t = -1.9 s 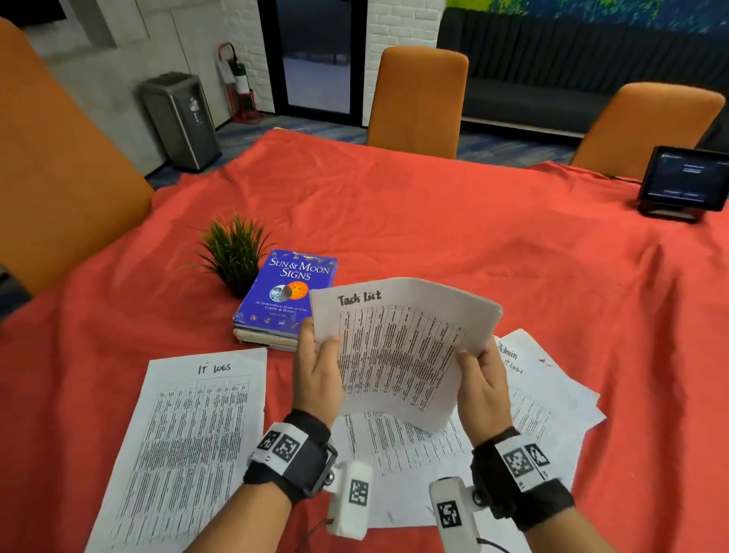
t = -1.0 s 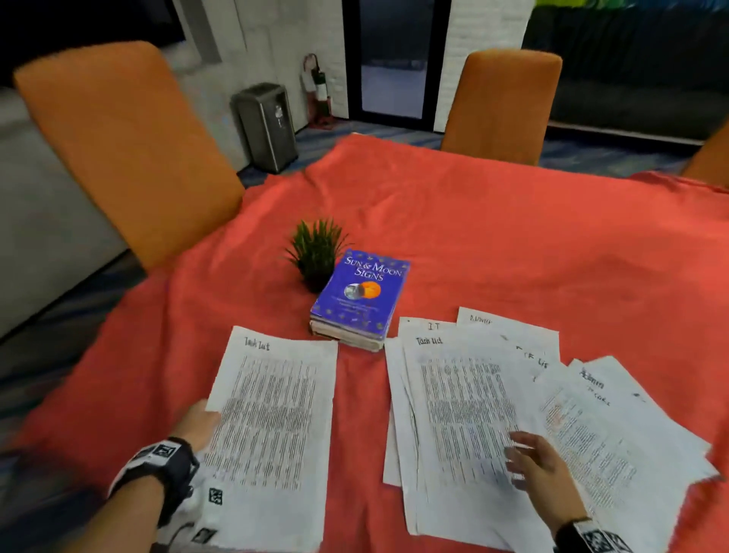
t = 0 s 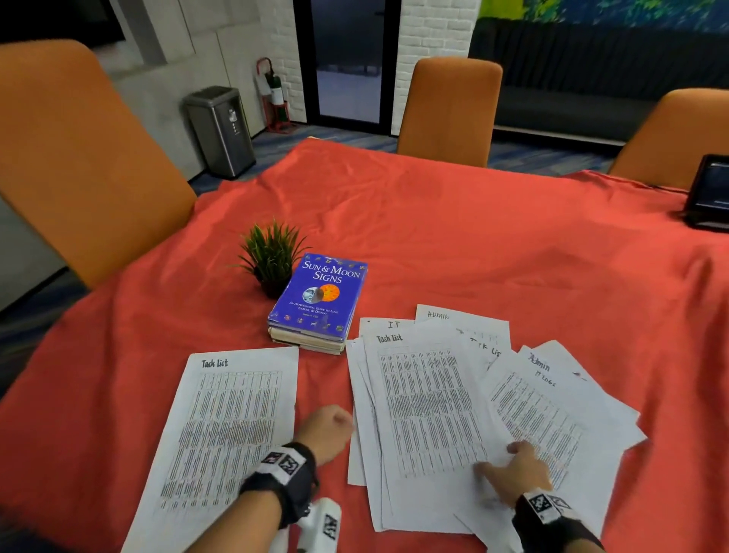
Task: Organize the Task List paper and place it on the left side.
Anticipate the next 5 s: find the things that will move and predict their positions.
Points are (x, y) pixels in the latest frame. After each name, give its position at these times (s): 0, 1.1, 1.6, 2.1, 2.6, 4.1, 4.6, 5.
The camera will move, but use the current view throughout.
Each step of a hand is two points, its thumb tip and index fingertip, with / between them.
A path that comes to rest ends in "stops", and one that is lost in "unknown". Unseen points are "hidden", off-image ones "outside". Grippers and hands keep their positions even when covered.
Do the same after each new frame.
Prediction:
Task List paper bundle: (431, 417) (358, 398) (363, 389) (400, 414) (407, 420) (405, 448) (424, 424) (431, 348)
left hand: (352, 425)/(356, 430) (327, 462)/(324, 453) (334, 448)/(333, 446) (354, 438)/(360, 442) (355, 454)/(364, 430) (363, 451)/(367, 435) (377, 406)/(379, 397) (377, 354)/(365, 321)
right hand: (474, 469)/(505, 456) (487, 455)/(504, 440) (472, 453)/(488, 438) (465, 481)/(444, 463) (473, 434)/(456, 461) (554, 464)/(546, 465) (497, 427)/(478, 418) (503, 370)/(499, 362)

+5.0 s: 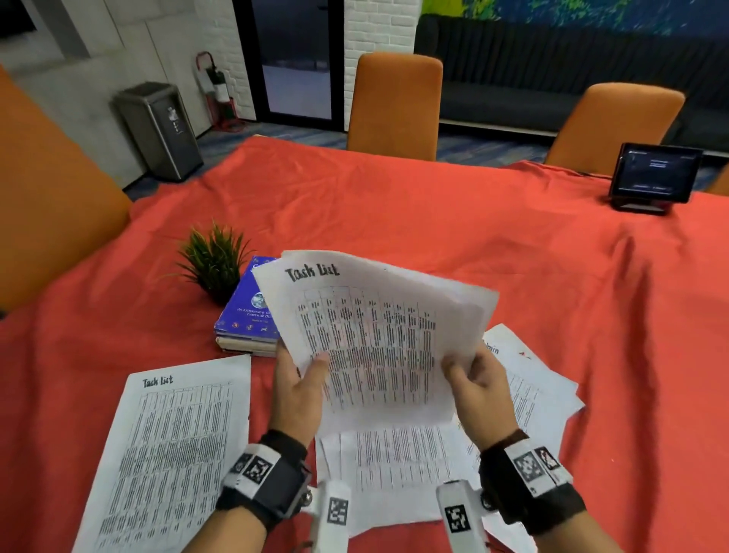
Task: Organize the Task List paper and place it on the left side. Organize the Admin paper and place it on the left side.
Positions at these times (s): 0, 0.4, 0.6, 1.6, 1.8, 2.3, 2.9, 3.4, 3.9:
Task List paper bundle: (376, 344) (394, 362) (399, 355) (154, 478) (155, 477) (171, 473) (163, 462) stops
Admin paper bundle: (399, 468) (399, 468) (399, 468) (399, 468) (399, 468) (399, 468) (381, 422) (379, 418) (362, 450)
left hand: (323, 355)/(309, 323) (333, 351)/(324, 322) (344, 358)/(339, 325) (107, 476)/(113, 484) (99, 481)/(115, 484) (135, 450)/(123, 441) (335, 420)/(319, 383) (331, 433)/(335, 426) (315, 438)/(318, 434)
right hand: (445, 359)/(440, 352) (449, 356)/(448, 334) (444, 357)/(440, 339) (420, 423)/(415, 416) (426, 428)/(421, 421) (442, 436)/(458, 425) (446, 460)/(444, 449) (440, 450)/(436, 438) (485, 443)/(498, 434)

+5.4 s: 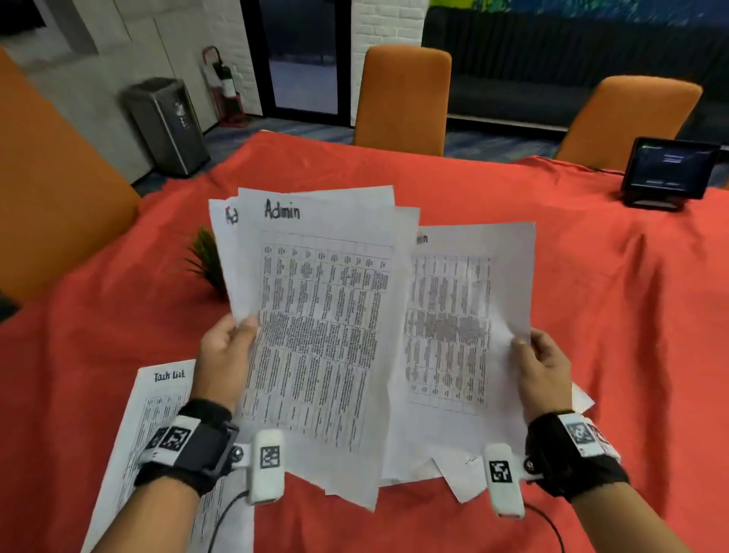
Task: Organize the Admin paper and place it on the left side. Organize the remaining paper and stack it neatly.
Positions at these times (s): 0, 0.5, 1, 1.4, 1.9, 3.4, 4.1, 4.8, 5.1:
Admin paper bundle: (325, 340) (384, 343) (383, 353) (384, 354) (389, 352) (192, 464) (181, 449) stops
thin-lettered Task List sheets: (436, 343) (436, 343) (436, 343) (436, 343) (436, 343) (436, 343) (431, 388) (430, 401) (436, 435)
paper with red ADMIN heading: (581, 399) (581, 399) (581, 399) (581, 399) (581, 399) (581, 399) (581, 399) (532, 394) (560, 420)
left hand: (253, 316)/(265, 313) (318, 332)/(327, 334) (318, 346)/(313, 316) (310, 340)/(296, 313) (324, 363)/(322, 337) (139, 424)/(127, 424) (355, 394)/(341, 375) (356, 434)/(355, 408) (348, 462)/(356, 459)
right hand: (518, 339)/(511, 330) (464, 339)/(450, 346) (453, 360)/(446, 335) (453, 341)/(441, 314) (435, 364)/(421, 338) (462, 434)/(460, 424) (488, 452)/(520, 456) (535, 447)/(539, 461) (581, 465)/(622, 481)

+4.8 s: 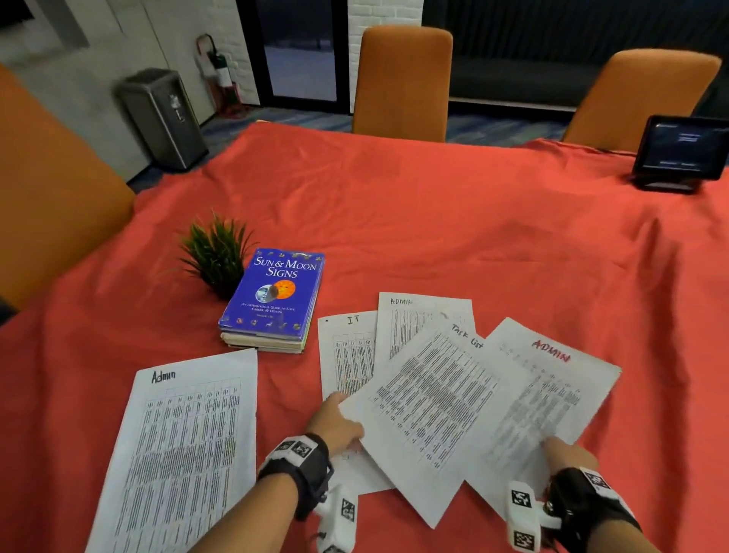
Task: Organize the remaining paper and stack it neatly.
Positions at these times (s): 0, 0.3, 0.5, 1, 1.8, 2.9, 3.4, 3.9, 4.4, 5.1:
thin-lettered Task List sheets: (433, 405) (439, 440) (441, 416) (507, 400) (449, 374) (446, 355) (454, 354) (380, 391) (392, 364) (393, 391)
paper with red ADMIN heading: (541, 405) (571, 427) (582, 410) stops
left hand: (357, 435)/(356, 408) (350, 464)/(358, 461) (367, 446)/(373, 438) (386, 397)/(368, 381) (387, 414)/(381, 394) (430, 390)/(411, 375) (427, 373)/(417, 370) (338, 421)/(339, 412) (338, 394)/(344, 369) (331, 360)/(322, 351)
right hand: (543, 446)/(547, 459) (592, 464)/(634, 479) (561, 421)/(596, 435) (542, 462)/(542, 459) (493, 391)/(498, 378) (477, 399)/(473, 400) (474, 392)/(479, 388) (431, 386)/(444, 370) (436, 383)/(424, 378) (505, 381)/(523, 362)

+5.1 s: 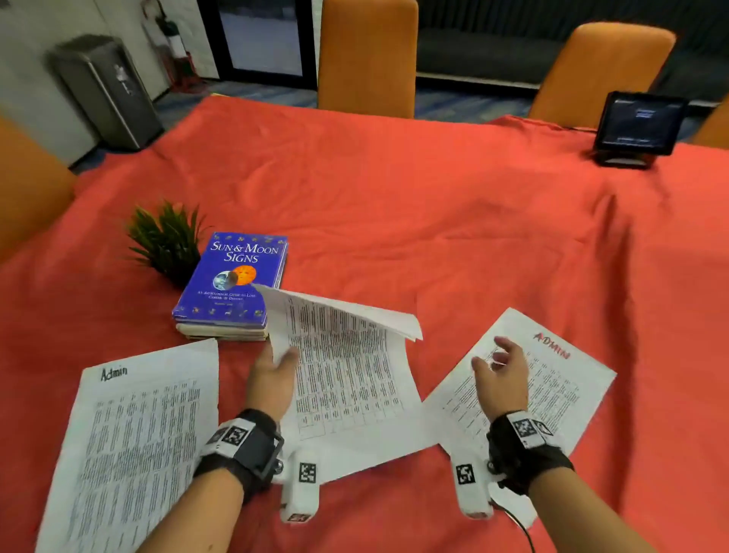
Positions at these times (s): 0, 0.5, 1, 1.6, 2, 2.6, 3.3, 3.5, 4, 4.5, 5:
thin-lettered Task List sheets: (347, 376) (345, 410) (337, 421) (294, 388) hidden hidden hidden hidden hidden hidden hidden
paper with red ADMIN heading: (530, 393) (510, 395) (417, 360) (363, 396) (344, 407) (335, 327) (322, 362) (324, 371) (185, 425) (133, 471) (130, 473)
left hand: (293, 347)/(285, 338) (294, 398)/(298, 391) (294, 388)/(300, 391) (274, 357)/(294, 374) (306, 405)/(309, 394) (288, 352)/(285, 330) (259, 369)/(253, 351) (254, 377)/(241, 351) (120, 405)/(132, 402) (77, 477)/(70, 462) (100, 466)/(91, 461)
right hand: (469, 358)/(486, 338) (552, 408)/(550, 414) (473, 353)/(463, 348) (421, 385)/(408, 377) (390, 394)/(384, 381) (406, 318)/(398, 311) (396, 360)/(383, 342) (391, 368)/(379, 350) (276, 401)/(264, 386) (188, 439)/(214, 415) (185, 436)/(199, 435)

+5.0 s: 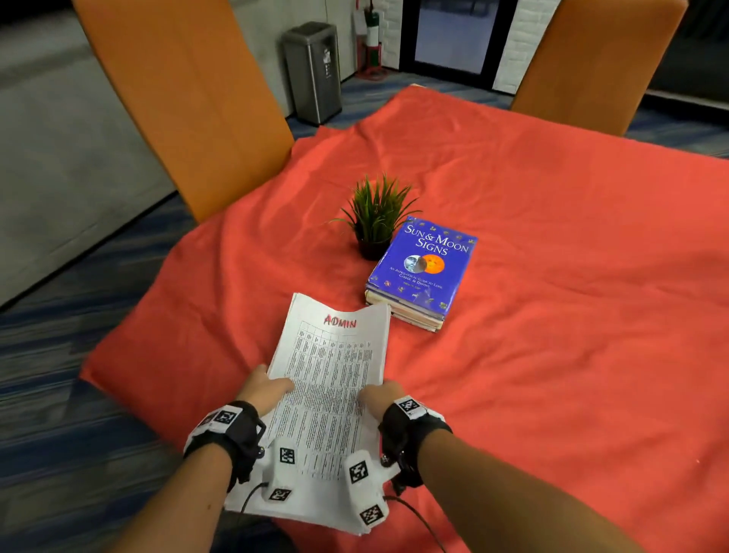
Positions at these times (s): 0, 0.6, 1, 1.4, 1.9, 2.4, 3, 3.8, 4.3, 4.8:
paper with red ADMIN heading: (322, 405) (378, 414) (659, 373) (662, 471) (688, 486) (668, 468) (628, 463) (666, 432) (611, 432) (590, 444)
left hand: (291, 386)/(283, 378) (334, 386)/(342, 379) (519, 366)/(521, 328) (556, 397)/(569, 363) (595, 399)/(614, 380) (569, 402)/(566, 360) (679, 415)/(683, 404) (515, 371)/(523, 362) (482, 386)/(505, 382) (469, 402)/(485, 386)
right hand: (361, 392)/(365, 394) (418, 431)/(412, 409) (722, 445)/outside outside outside outside outside outside outside (713, 532)/(685, 506)

